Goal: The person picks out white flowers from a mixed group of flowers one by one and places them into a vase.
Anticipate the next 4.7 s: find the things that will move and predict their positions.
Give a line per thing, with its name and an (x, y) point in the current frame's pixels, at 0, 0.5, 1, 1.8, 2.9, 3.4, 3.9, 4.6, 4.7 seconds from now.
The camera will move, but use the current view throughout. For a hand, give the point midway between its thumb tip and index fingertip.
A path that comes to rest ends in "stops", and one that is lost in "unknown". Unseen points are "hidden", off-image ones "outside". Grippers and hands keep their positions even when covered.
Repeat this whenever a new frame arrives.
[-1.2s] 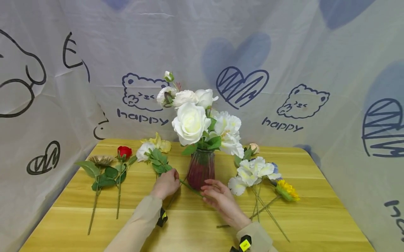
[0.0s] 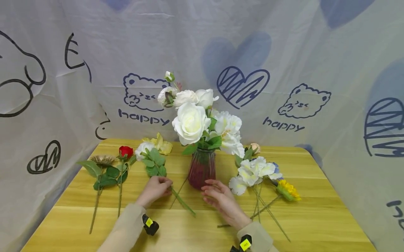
white rose with leafy stem: (155, 162) (154, 162) (153, 161) (132, 125) (97, 71) (138, 83) (158, 94) (177, 76) (176, 77)
left hand: (172, 180) (168, 179) (166, 174) (158, 154) (160, 114) (176, 126) (188, 135) (186, 131) (186, 132)
right hand: (204, 183) (202, 183) (205, 181) (209, 165) stops

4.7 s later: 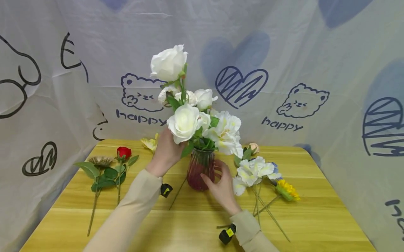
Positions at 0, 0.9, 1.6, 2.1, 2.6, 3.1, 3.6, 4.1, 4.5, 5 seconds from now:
white rose with leafy stem: (174, 77) (176, 98) stops
left hand: (185, 133) (184, 139) (186, 139) (178, 151) (175, 172) (187, 181) (207, 189) (211, 194) stops
right hand: (206, 164) (207, 165) (207, 165) (211, 171) (220, 178) (239, 180) (256, 187) (254, 193) (251, 197) (251, 198)

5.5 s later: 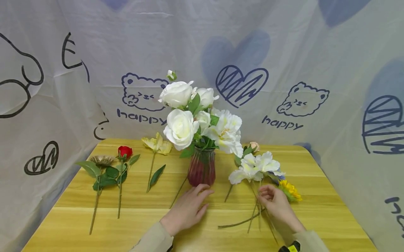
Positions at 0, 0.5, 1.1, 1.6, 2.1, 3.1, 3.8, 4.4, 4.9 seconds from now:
white iris: (265, 167) (266, 164) (273, 155) (283, 135) (286, 121) (279, 120) (247, 127) (231, 137) (229, 135)
left hand: (210, 194) (210, 193) (208, 192) (202, 184) (197, 170) (202, 157) stops
right hand: (254, 191) (255, 187) (261, 173) (263, 155) (257, 141) (244, 131) (226, 131) (215, 149) (215, 148)

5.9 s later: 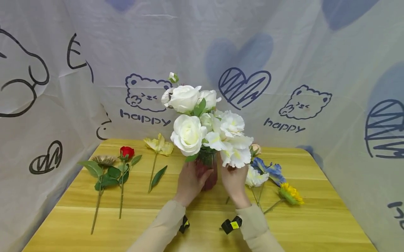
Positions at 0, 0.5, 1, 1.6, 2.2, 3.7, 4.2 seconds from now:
white iris: (255, 178) (255, 178) (255, 178) (255, 178) (252, 180) (252, 181) (270, 166)
left hand: (205, 160) (201, 163) (205, 176) (216, 193) (218, 195) (198, 173) (197, 172)
right hand: (220, 151) (227, 168) (247, 173) (256, 195) (249, 197) (243, 190) (254, 174)

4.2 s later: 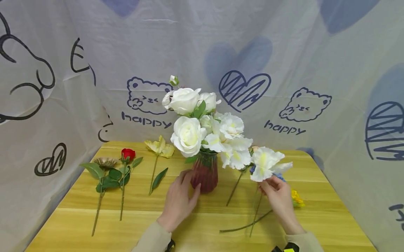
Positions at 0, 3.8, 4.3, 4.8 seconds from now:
white iris: (266, 166) (286, 150) (268, 152) (251, 153)
right hand: (255, 176) (253, 147) unknown

